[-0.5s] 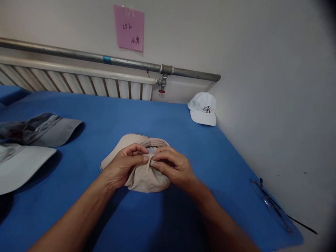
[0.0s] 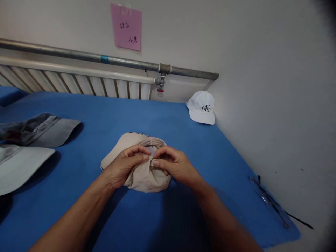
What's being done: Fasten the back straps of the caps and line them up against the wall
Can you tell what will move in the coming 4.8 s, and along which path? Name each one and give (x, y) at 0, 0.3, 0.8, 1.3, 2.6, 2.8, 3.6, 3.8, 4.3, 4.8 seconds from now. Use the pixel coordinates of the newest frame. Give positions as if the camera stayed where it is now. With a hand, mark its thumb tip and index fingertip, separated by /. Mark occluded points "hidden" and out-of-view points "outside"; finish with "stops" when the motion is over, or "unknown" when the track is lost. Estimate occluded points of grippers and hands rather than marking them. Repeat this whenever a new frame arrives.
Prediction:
left hand: (152, 158)/(149, 153) (150, 158)/(145, 154) (145, 160)/(145, 158) (145, 170)/(146, 165) (144, 158)/(145, 157) (145, 166)/(148, 160) (145, 165)/(145, 162) (142, 169)/(144, 158) (146, 166)/(147, 161) (146, 165)/(146, 165)
right hand: (152, 161)/(155, 160) (153, 163)/(155, 160) (149, 168)/(153, 166) (154, 171)/(156, 164) (160, 167)/(155, 166) (160, 170)/(155, 170) (160, 171)/(158, 171) (161, 171)/(157, 171) (161, 169)/(156, 169) (154, 173)/(154, 171)

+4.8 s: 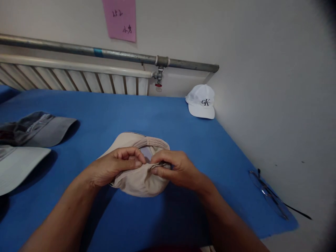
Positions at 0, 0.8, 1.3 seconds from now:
beige baseball cap: (139, 165) (135, 172) (130, 173)
left hand: (144, 162)/(144, 162) (140, 165)/(144, 158) (145, 176)/(144, 180)
right hand: (152, 170)/(152, 168) (146, 172)/(143, 167) (155, 166)/(156, 159)

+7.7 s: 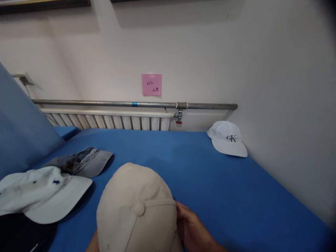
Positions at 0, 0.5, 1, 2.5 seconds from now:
beige baseball cap: (138, 210) (156, 199) (165, 189) (172, 203)
right hand: (173, 216)/(172, 212) (178, 200)/(174, 200) (189, 190)/(183, 186) (199, 179)/(187, 181)

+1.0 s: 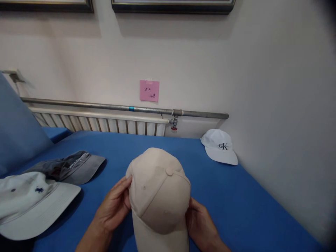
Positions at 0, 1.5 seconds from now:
beige baseball cap: (159, 198) (165, 213)
left hand: (134, 179)/(135, 172) (143, 184)/(149, 184)
right hand: (183, 199)/(177, 195) (193, 188)/(181, 189)

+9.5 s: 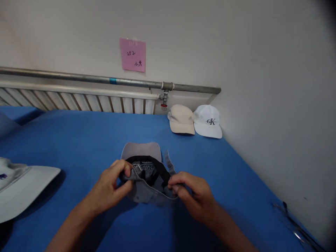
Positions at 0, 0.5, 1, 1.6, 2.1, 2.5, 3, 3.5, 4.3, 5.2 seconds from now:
gray denim baseball cap: (145, 174) (147, 176) (144, 176) (145, 178) (146, 178) (146, 178) (146, 178) (147, 177) (148, 180) (148, 182)
left hand: (131, 179)/(129, 178) (147, 194)/(152, 177) (148, 192)/(154, 186) (152, 193)/(150, 193) (149, 184)/(149, 190) (151, 188)/(157, 181) (152, 185)/(150, 190) (145, 179)/(144, 181) (146, 183)/(147, 186) (150, 192)/(148, 198)
right hand: (177, 184)/(169, 189) (158, 191)/(162, 200) (158, 195)/(162, 205) (159, 189)/(156, 195) (158, 186)/(156, 183) (153, 190)/(150, 186) (158, 181)/(155, 178) (161, 183)/(156, 183) (158, 187)/(159, 190) (157, 195)/(157, 197)

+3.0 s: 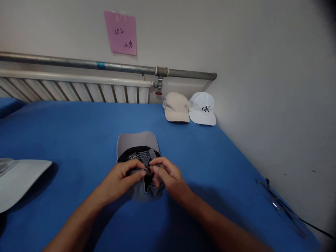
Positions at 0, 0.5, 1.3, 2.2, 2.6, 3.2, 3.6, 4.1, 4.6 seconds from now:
left hand: (146, 170)/(145, 175) (139, 165)/(138, 168) (140, 169)/(141, 171) (144, 177)/(143, 182) (145, 177)/(143, 182) (146, 180)/(141, 186) (146, 179)/(140, 184) (145, 179)/(138, 185) (143, 184)/(141, 184)
right hand: (152, 167)/(150, 164) (155, 168)/(150, 169) (152, 172)/(153, 174) (151, 180)/(151, 181) (151, 182)/(150, 177) (150, 186)/(148, 178) (144, 186)/(142, 183) (157, 171)/(156, 172) (151, 176)/(150, 175)

